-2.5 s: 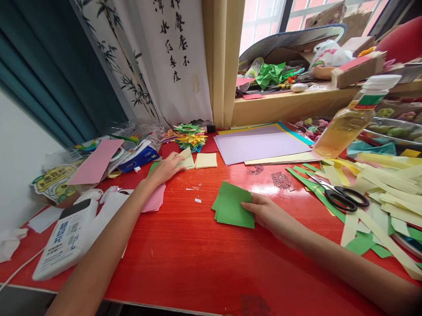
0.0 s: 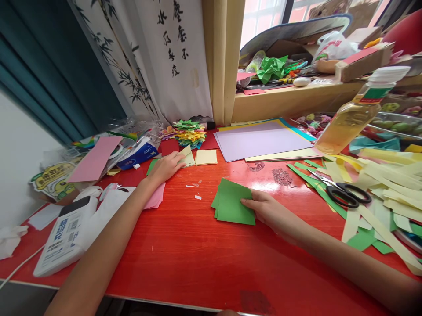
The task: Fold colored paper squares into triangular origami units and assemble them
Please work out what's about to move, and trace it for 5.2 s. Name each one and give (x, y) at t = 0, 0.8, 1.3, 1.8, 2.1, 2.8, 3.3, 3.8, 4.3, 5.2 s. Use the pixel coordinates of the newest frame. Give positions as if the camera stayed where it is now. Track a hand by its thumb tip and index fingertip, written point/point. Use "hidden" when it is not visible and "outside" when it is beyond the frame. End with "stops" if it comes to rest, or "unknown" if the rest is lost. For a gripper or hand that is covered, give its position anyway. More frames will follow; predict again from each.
stack of green and pale yellow paper squares: (233, 202) (233, 202) (245, 188) (245, 174) (246, 184) (270, 182) stops
left hand: (184, 163)/(187, 158) (182, 161)/(185, 160) (228, 189)/(243, 184) (236, 185)/(234, 161) (237, 193)/(238, 172) (180, 162)/(182, 155) (180, 163)/(182, 163) (176, 164)/(189, 157) (186, 167)/(185, 160) (185, 166)/(186, 162)
right hand: (239, 200)/(230, 198) (240, 200)/(230, 197) (253, 177)/(237, 178) (251, 182)/(246, 171) (253, 186)/(255, 174) (280, 179)/(271, 168) (232, 183)/(227, 170) (182, 204)/(173, 200) (186, 204)/(176, 202) (187, 202)/(179, 194)

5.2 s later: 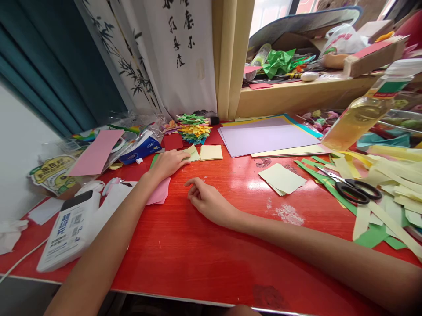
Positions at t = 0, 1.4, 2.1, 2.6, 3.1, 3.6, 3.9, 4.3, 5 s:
stack of pale yellow and green paper squares: (191, 153) (186, 148) (189, 149) (188, 147) (185, 143) (226, 160) (228, 161) (227, 162) (224, 162)
left hand: (190, 161)/(190, 157) (182, 154)/(182, 150) (191, 161)/(189, 152) (191, 160)/(188, 151) (183, 149)/(184, 149) (218, 162)/(219, 140) (217, 160)/(216, 143) (214, 157)/(212, 148) (216, 153)/(208, 150)
right hand: (195, 197)/(186, 188) (194, 198)/(186, 192) (195, 198)/(185, 192) (194, 198)/(185, 192) (194, 191)/(188, 186) (232, 165)/(227, 167) (239, 165)/(232, 165) (237, 166)/(232, 166) (233, 169)/(232, 167)

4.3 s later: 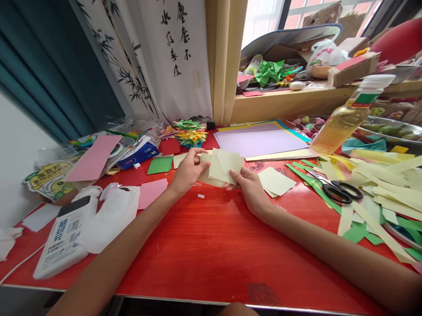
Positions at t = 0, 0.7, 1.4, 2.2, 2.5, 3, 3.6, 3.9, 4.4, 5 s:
stack of pale yellow and green paper squares: (222, 167) (219, 166) (222, 173) (221, 175) stops
left hand: (210, 162)/(208, 153) (212, 158)/(204, 155) (165, 173)/(164, 164) (164, 170)/(166, 162) (161, 167)/(166, 159) (156, 163)/(158, 162) (161, 162)/(160, 166) (153, 163)/(159, 164) (164, 169)/(166, 164) (162, 164)/(165, 166)
right hand: (232, 170)/(227, 170) (228, 173)/(227, 171) (227, 176)/(223, 168) stops

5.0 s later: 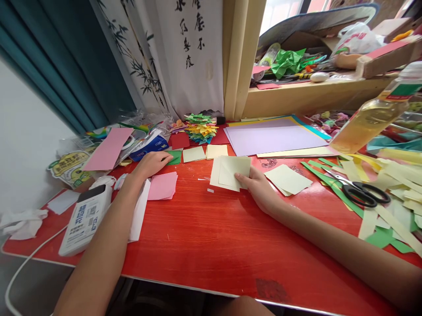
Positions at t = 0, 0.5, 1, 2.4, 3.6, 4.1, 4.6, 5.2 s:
stack of pale yellow and green paper squares: (230, 172) (230, 173) (230, 173) (230, 172) (230, 173) (229, 172) (234, 167) (238, 168)
green paper square: hidden hidden hidden hidden hidden (188, 142) (229, 197) (230, 250)
left hand: (172, 157)/(175, 159) (168, 154)/(173, 153) (177, 161)/(179, 156) (174, 159)/(178, 157) (170, 156)/(170, 157) (176, 136)/(179, 137) (215, 161)/(221, 157) (231, 188)/(226, 177)
right hand: (237, 174)/(233, 167) (237, 174)/(232, 166) (237, 174)/(232, 166) (238, 174)/(232, 166) (237, 174)/(231, 164) (239, 172)/(233, 165) (249, 159)/(229, 163) (243, 170)/(239, 162)

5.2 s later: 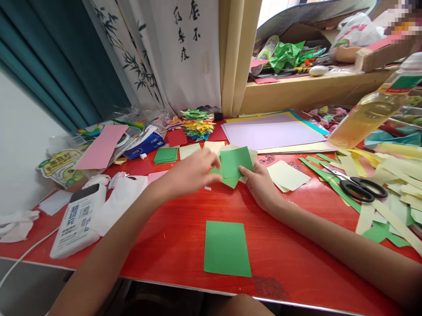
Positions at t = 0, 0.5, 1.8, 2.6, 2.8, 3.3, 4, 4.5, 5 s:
stack of pale yellow and green paper squares: (235, 165) (229, 167) (220, 180) stops
green paper square: (227, 248) (239, 251) (220, 180) stops
left hand: (228, 186)/(222, 174) (230, 241)/(230, 231) (157, 158)/(169, 152) (170, 157)/(169, 153) (183, 157)/(183, 150) (185, 151)/(186, 154) (175, 167)/(178, 159) (173, 165)/(178, 162) (170, 160)/(170, 161)
right hand: (240, 167)/(236, 159) (238, 169)/(232, 163) (229, 177)/(220, 171) (229, 177)/(220, 168) (228, 178)/(219, 169) (229, 177)/(220, 170) stops

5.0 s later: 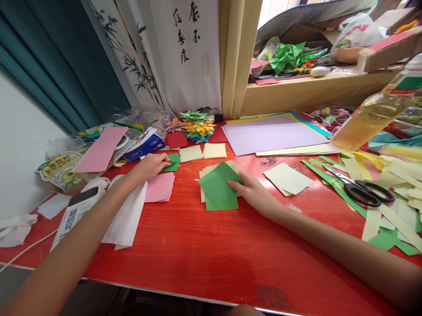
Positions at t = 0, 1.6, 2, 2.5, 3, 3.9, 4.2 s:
stack of pale yellow and green paper squares: (220, 184) (230, 169) (231, 171) (230, 174) (230, 177) (238, 182) (235, 181)
left hand: (170, 162)/(170, 164) (218, 166)/(207, 156) (223, 179)/(222, 169) (224, 184)/(219, 154) (223, 184)/(221, 159) (217, 179)/(227, 186) (186, 161)/(189, 153)
right hand: (229, 181)/(221, 176) (239, 168)/(232, 160) (234, 176)/(239, 159) (236, 177)/(233, 157) (238, 177)/(237, 162) (226, 232)/(222, 235) (218, 223)/(221, 226)

